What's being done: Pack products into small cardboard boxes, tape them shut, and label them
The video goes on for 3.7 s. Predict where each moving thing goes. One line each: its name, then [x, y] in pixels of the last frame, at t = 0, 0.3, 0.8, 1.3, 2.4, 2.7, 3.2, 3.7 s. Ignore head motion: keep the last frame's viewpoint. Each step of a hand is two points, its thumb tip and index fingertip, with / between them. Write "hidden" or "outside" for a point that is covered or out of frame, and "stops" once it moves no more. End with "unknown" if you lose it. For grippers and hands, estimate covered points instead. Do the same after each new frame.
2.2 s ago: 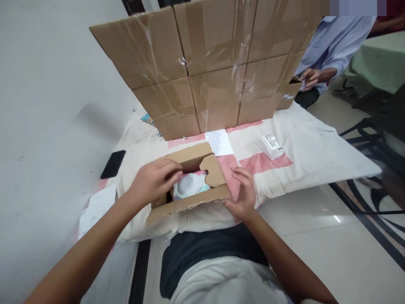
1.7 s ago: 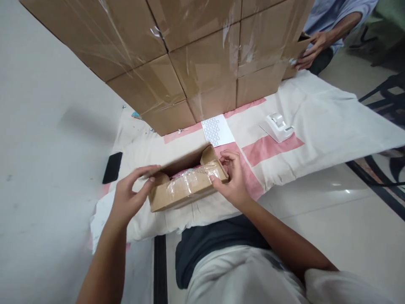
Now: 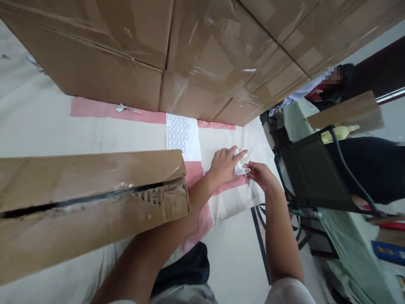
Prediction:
left hand: [240, 174]/[246, 151] [238, 175]/[246, 150] [241, 176]/[246, 149] [244, 176]/[246, 149] [246, 175]/[248, 171] [247, 172]/[244, 174] [248, 166]/[246, 168] outside/[250, 283]
right hand: [248, 162]/[246, 167] [243, 166]/[249, 172] [249, 170]/[256, 176] [245, 172]/[251, 179] [254, 179]/[245, 178] [255, 178]/[245, 176] [252, 176]/[252, 180] unknown

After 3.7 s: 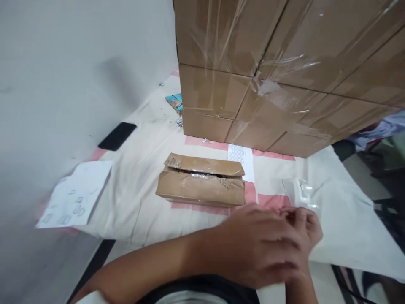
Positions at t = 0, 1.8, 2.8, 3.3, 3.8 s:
small taped cardboard box: [201, 181] [203, 181] [190, 157] stops
white label sheet: [241, 160] [241, 160] [239, 157] [240, 161] [230, 154]
left hand: [308, 278]/[299, 273] [176, 173]/[178, 158] unknown

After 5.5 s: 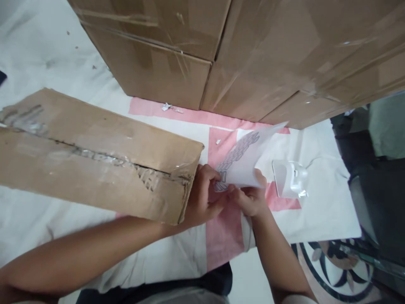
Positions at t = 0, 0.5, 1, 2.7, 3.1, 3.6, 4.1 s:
white label sheet: [244, 159] [237, 162] [241, 168] [255, 167] [245, 147] [231, 138] [230, 139]
left hand: [226, 192]/[218, 185] [227, 192]/[222, 185] [221, 194]/[222, 181] [216, 176]/[221, 181] [215, 178]/[221, 179] [220, 179]/[222, 179] [221, 176]/[221, 173]
right hand: [227, 186]/[231, 192] [225, 182]/[233, 175] [225, 185]/[229, 184] [259, 182]/[255, 169] [258, 162]/[255, 141] [236, 155]/[238, 158] [224, 177]/[224, 177]

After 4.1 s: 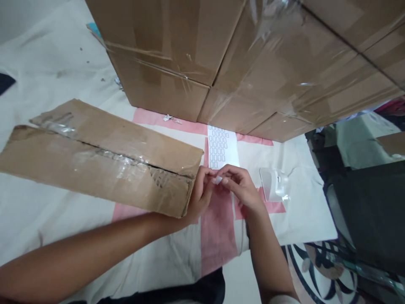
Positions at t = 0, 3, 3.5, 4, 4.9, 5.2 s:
small taped cardboard box: [108, 159] hidden hidden [152, 180] [158, 176] [157, 176]
small white label: [217, 180] [210, 180] stops
right hand: [219, 180]/[218, 181] [211, 173]/[210, 173] [208, 176]/[213, 177] [209, 176]/[214, 179] [217, 178]/[218, 176] [214, 172]/[215, 174]

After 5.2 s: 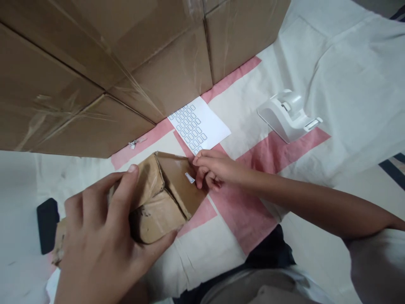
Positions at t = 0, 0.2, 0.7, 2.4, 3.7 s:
small cardboard box with tabbed flaps: hidden hidden hidden outside [18, 57]
blue and white snack bag: hidden hidden hidden outside [8, 134]
left hand: [173, 221]/[135, 164] [174, 223]/[136, 164] [175, 217]/[138, 167] [120, 169]/[121, 163] [35, 141]/[47, 133]
right hand: [192, 164]/[197, 163] [193, 157]/[199, 157] [194, 183]/[175, 152] unknown

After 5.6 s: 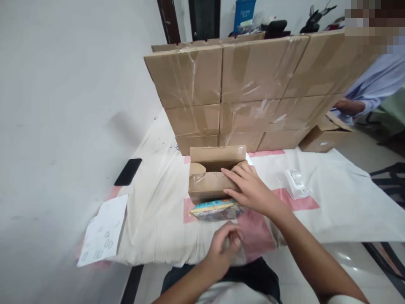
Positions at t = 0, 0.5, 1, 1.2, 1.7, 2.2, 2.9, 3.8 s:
small cardboard box with tabbed flaps: [217, 175] [218, 186] [223, 166] [216, 186] [214, 179] [214, 180] [216, 185] [216, 179]
blue and white snack bag: [216, 209] [216, 209] [208, 189] [220, 168] [222, 180] [218, 178] [218, 178] hidden
left hand: [237, 239]/[242, 230] [205, 228]/[214, 220] [195, 199]/[190, 196] [215, 173]/[211, 173] [212, 180]/[211, 184] [201, 159]/[205, 154] [188, 171]/[197, 168] [195, 183]/[202, 172]
right hand: [226, 189]/[221, 173] [241, 204]/[231, 202] [237, 203]/[228, 202] [235, 202]/[229, 202] [234, 203]/[227, 203] [252, 201]/[260, 189] [250, 189]/[253, 179] [246, 179]/[249, 175]

